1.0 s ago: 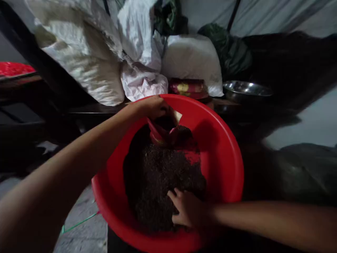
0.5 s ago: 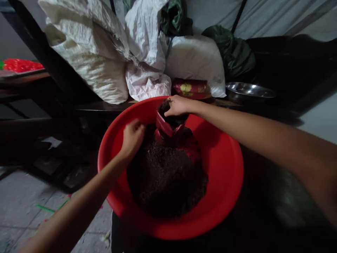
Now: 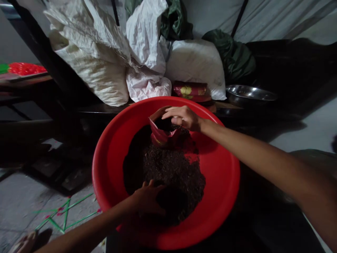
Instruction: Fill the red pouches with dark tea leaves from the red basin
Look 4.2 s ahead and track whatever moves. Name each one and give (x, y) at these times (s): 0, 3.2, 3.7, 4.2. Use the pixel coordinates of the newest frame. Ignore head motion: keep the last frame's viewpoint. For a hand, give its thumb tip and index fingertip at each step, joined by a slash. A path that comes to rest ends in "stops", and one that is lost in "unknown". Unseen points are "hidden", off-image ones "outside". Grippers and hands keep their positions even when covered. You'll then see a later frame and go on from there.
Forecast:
red pouch with gold label: (190, 90) (190, 90) (192, 91) (205, 88)
left hand: (163, 218)/(164, 184) (157, 170)/(164, 162) (153, 180)/(164, 170) (140, 187)/(152, 187)

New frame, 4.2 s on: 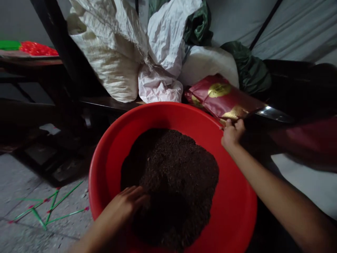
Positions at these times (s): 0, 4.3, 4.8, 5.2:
red pouch with gold label: (224, 99) (175, 140) (182, 142) (182, 145)
left hand: (139, 199)/(152, 202) (165, 131)/(166, 128) (171, 137)/(173, 128) (169, 151)/(173, 138)
right hand: (224, 117)/(227, 121) (187, 144)/(186, 145) (176, 179)/(177, 163) (183, 222)/(185, 220)

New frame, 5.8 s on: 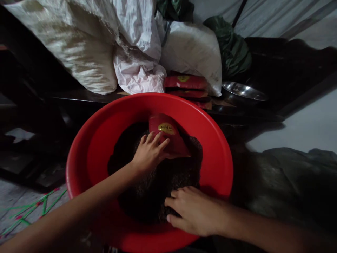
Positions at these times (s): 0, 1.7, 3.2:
red pouch with gold label: (168, 136) (167, 138) (156, 126)
left hand: (165, 152)/(167, 142) (165, 152)/(164, 133) (163, 164)/(155, 146)
right hand: (166, 220)/(168, 211) (177, 170)/(175, 171) (156, 137)/(149, 122)

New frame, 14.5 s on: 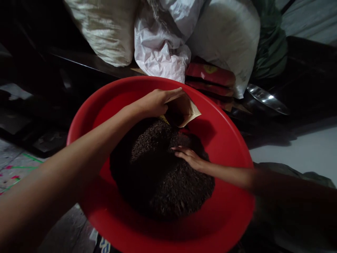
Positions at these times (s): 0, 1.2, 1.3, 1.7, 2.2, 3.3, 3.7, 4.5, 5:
left hand: (163, 105)/(182, 88) (169, 112)/(189, 92) (171, 111)/(188, 89) (166, 106)/(184, 86) (166, 107)/(184, 89) (166, 103)/(177, 81) (164, 101)/(174, 85) (167, 102)/(176, 86) (165, 103)/(177, 88)
right hand: (173, 153)/(170, 148) (179, 138)/(176, 120) (177, 119)/(175, 103) (160, 141)/(157, 145) (134, 192)/(125, 171) (176, 105)/(176, 100) (170, 151)/(168, 151) (167, 163)/(157, 156) (167, 166)/(162, 161)

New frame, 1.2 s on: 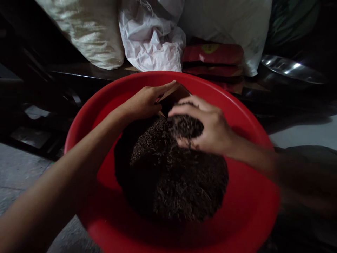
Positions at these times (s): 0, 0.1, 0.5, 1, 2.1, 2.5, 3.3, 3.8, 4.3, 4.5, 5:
left hand: (162, 108)/(179, 81) (164, 106)/(179, 78) (158, 102)/(174, 76) (159, 103)/(175, 79) (158, 99)/(166, 72) (156, 97)/(164, 76) (159, 97)/(166, 77) (157, 99)/(167, 79) (162, 97)/(168, 83) (158, 99)/(168, 85) (157, 99)/(168, 84)
right hand: (173, 136)/(166, 117) (171, 114)/(165, 98) (154, 142)/(153, 146) (135, 198)/(127, 175) (170, 99)/(169, 94) (168, 150)/(167, 150) (167, 164)/(157, 157) (168, 166)/(163, 161) (173, 103)/(172, 91) (186, 132)/(183, 132) (176, 147)/(174, 137)

